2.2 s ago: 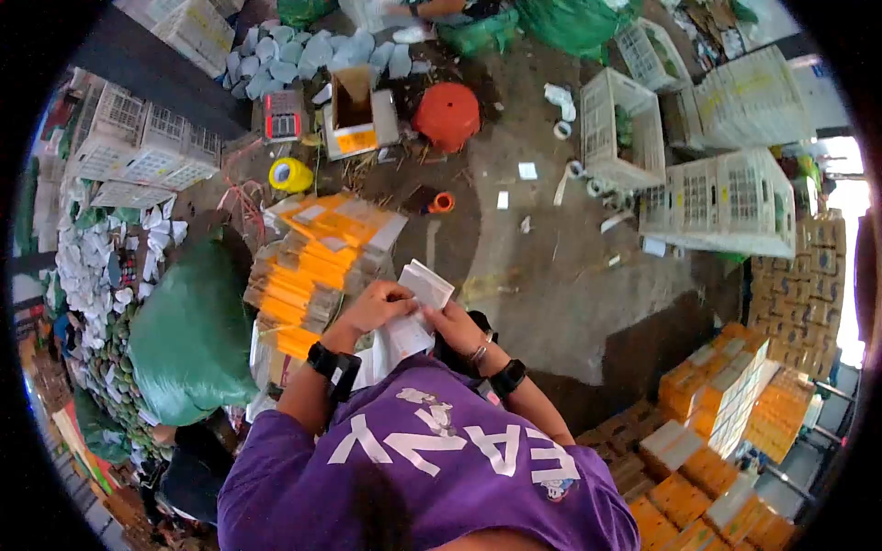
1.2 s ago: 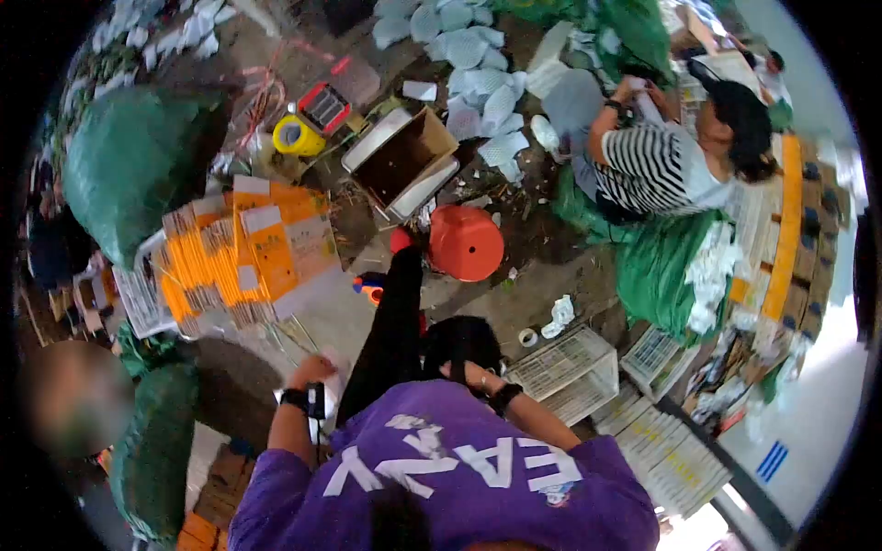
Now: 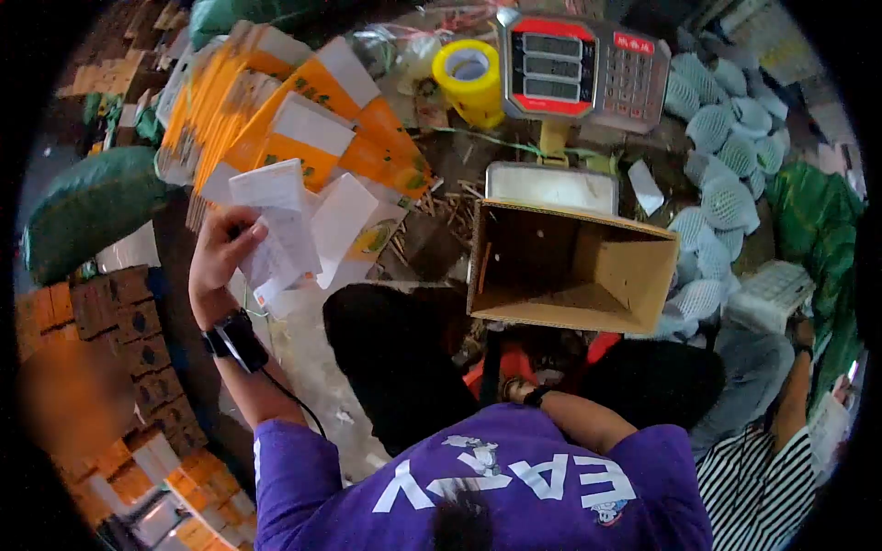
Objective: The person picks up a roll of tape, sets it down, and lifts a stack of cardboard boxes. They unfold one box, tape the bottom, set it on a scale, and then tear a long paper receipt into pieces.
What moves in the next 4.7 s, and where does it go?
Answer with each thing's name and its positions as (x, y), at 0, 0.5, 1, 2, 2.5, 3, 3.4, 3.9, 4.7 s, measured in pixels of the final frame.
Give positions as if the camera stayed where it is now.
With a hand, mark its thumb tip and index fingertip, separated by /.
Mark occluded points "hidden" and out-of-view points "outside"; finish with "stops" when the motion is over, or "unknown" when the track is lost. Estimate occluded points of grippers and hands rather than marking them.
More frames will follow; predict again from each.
long white paper receipt strip: (283, 231) (272, 300) (363, 349) (472, 360) (506, 386) (548, 432) (571, 425) (559, 426) (553, 424)
red plastic stool: (493, 375) (520, 402) stops
left hand: (266, 224)/(262, 229) (225, 259)/(236, 249) (312, 303)/(329, 306) (425, 224)/(425, 217) (416, 193)/(415, 190) (566, 431)/(571, 406) (539, 405)/(531, 388) (551, 400)/(540, 391) (553, 423)/(556, 401)
right hand: (498, 391)/(498, 381) (497, 379)/(494, 357) (383, 385)/(386, 370) (582, 517)/(588, 511) (596, 530)/(610, 521) (586, 447)/(590, 420) (624, 439)/(626, 417) (596, 422)/(605, 416) (606, 440)/(614, 431)

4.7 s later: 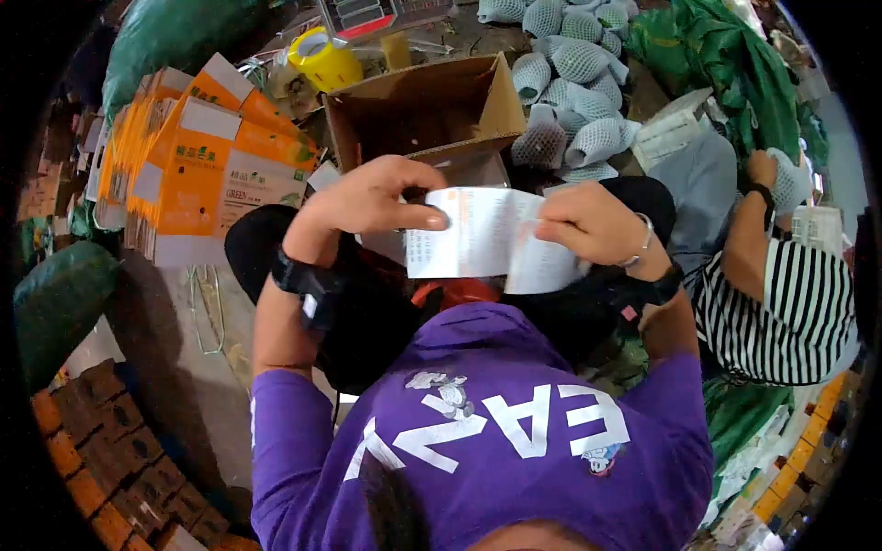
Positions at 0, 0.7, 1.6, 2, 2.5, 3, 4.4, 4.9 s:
long white paper receipt strip: (458, 234) (455, 263) (544, 284) (536, 220) (484, 258) (455, 278) (440, 275) (401, 255)
bunch of torn white receipt slips: (543, 264) (533, 277) (555, 322) (584, 390) (487, 258) (511, 300) (531, 298) (552, 298)
left hand: (447, 220)/(446, 205) (459, 228)/(462, 218) (527, 281)/(522, 274) (533, 214)/(532, 194) (531, 231)/(544, 211) (463, 251)/(452, 250) (443, 247)/(435, 247) (390, 225)/(387, 230)
right hand: (539, 232)/(548, 228) (509, 232)/(508, 213) (574, 293)/(571, 294) (590, 398)/(597, 397) (501, 213)/(500, 208) (488, 259)/(485, 242) (507, 278)/(507, 267) (536, 272)/(539, 272)

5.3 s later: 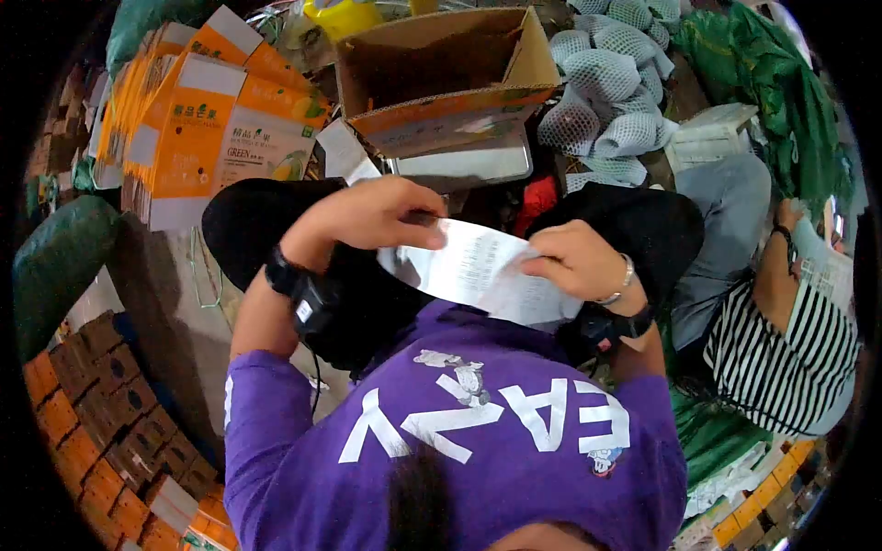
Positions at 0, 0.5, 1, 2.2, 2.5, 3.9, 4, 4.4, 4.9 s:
long white paper receipt strip: (448, 262) (428, 293) (444, 312) (432, 286) (448, 296) (432, 260) (433, 270) (406, 228) (449, 259)
bunch of torn white receipt slips: (532, 293) (516, 308) (521, 344) (517, 309) (529, 330) (532, 302) (536, 305) (561, 297) (546, 297)
left hand: (451, 240)/(446, 224) (456, 267)/(457, 252) (460, 283)/(457, 274) (455, 262)/(452, 253) (468, 266)/(467, 259) (442, 245)/(435, 231) (444, 252)/(434, 237) (419, 203)/(405, 198) (437, 239)/(435, 226)
right hand: (513, 272)/(521, 263) (507, 284)/(511, 265) (494, 307)/(493, 304) (498, 286)/(498, 269) (502, 282)/(491, 261) (514, 265)/(503, 252) (516, 271)/(498, 226) (560, 264)/(565, 261) (545, 276)/(556, 272)

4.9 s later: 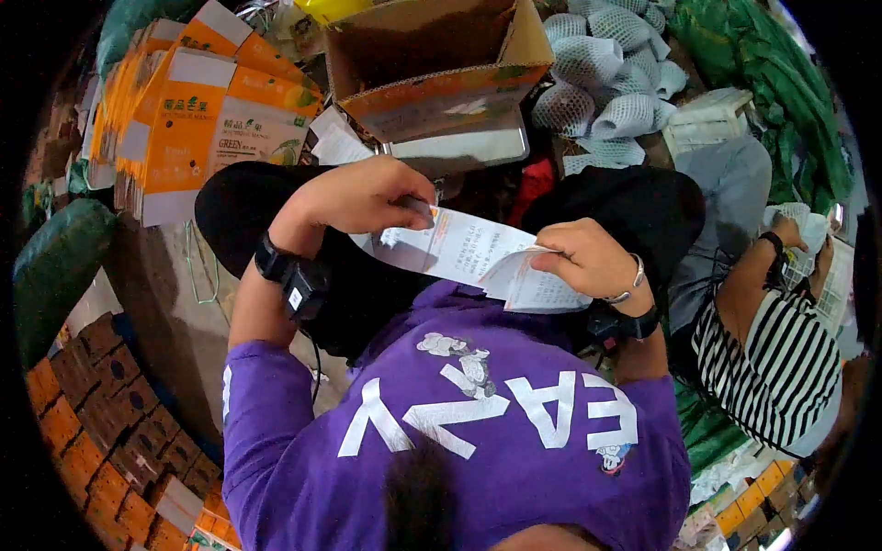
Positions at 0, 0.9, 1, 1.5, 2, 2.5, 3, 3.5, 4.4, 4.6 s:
long white paper receipt strip: (438, 244) (448, 267) (445, 263) (445, 259) (446, 260) (409, 263) (439, 267) (478, 265) (435, 255) (455, 260)
bunch of torn white receipt slips: (535, 282) (523, 316) (533, 316) (496, 290) (514, 300) (488, 284) (525, 313) (540, 307) (482, 286) (508, 300)
left hand: (426, 225)/(424, 212) (433, 233)/(424, 228) (430, 224)/(418, 220) (450, 215)/(463, 195) (479, 238)/(472, 226) (453, 233)/(444, 227) (454, 238)/(446, 232) (467, 224)/(476, 223) (430, 206)/(443, 194) (451, 221)/(437, 216)
right hand: (534, 261)/(546, 257) (501, 274)/(505, 267) (514, 277)/(520, 271) (477, 267)/(490, 252) (504, 270)/(507, 260) (488, 273)/(491, 253) (505, 272)/(513, 271) (531, 263)/(524, 242) (482, 272)/(492, 258) (513, 276)/(519, 258)

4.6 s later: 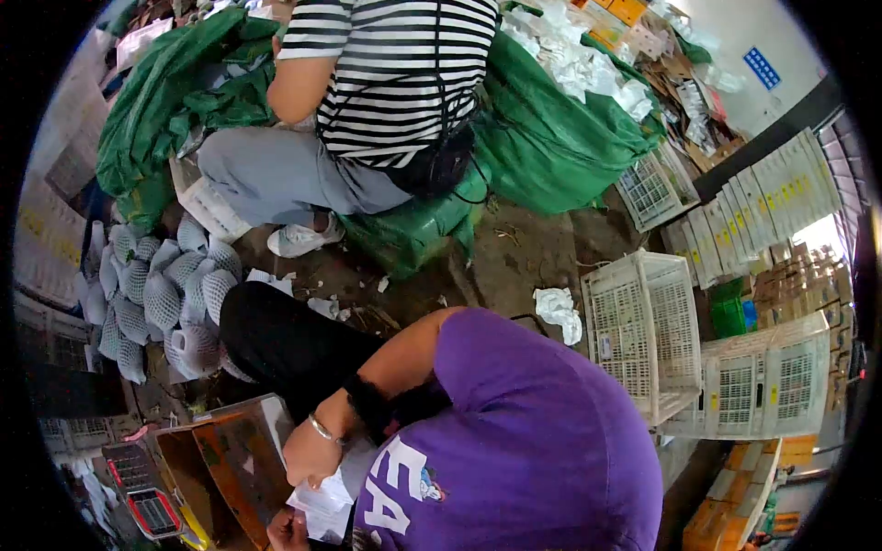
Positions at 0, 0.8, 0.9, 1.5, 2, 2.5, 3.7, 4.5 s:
long white paper receipt strip: (321, 517) (309, 526) (312, 527) (301, 537) (311, 521) (319, 528) (307, 532) (314, 539)
bunch of torn white receipt slips: (345, 478) (316, 480) (314, 477) (324, 477) (312, 492) (315, 486) (299, 493) (316, 511)
left hand: (301, 512)/(300, 520) (289, 515)/(290, 520) (289, 518)/(291, 521) (283, 532)/(285, 535) (292, 519)/(294, 515) (293, 515)/(293, 514) (283, 514)/(284, 511) (299, 531)/(295, 526)
right hand: (316, 487)/(310, 473) (301, 478)/(296, 467) (303, 476)/(296, 467) (310, 474)/(307, 457) (298, 493)/(293, 479) (308, 489)/(301, 480) (284, 491)/(280, 484) (304, 503)/(295, 498)

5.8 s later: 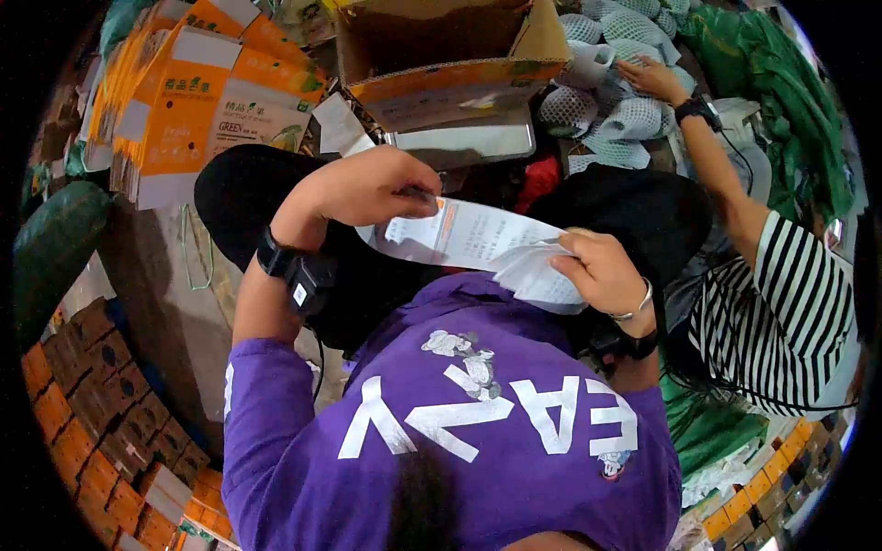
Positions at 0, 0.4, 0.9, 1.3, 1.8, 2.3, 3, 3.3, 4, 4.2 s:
long white paper receipt strip: (441, 234) (425, 259) (440, 247) (449, 233) (468, 213) (443, 235) (455, 244) (453, 257) (468, 232) (506, 227)
bunch of torn white receipt slips: (540, 275) (483, 291) (510, 281) (530, 285) (555, 279) (511, 270) (524, 292) (506, 296) (528, 287) (585, 287)
left hand: (431, 211)/(427, 198) (455, 244)/(461, 237) (462, 230)/(474, 222) (451, 211)/(448, 205) (439, 165)/(436, 162) (455, 202)/(447, 196) (467, 208)/(460, 207) (476, 227)/(472, 222) (478, 212)/(476, 200) (450, 227)/(447, 218)
right hand: (556, 263)/(560, 254) (496, 276)/(492, 264) (515, 260)/(513, 242) (524, 252)/(529, 250) (587, 257)/(584, 261) (540, 253)/(544, 247) (527, 259)/(524, 221) (509, 273)/(516, 267) (524, 250)/(527, 244) (567, 261)/(559, 259)

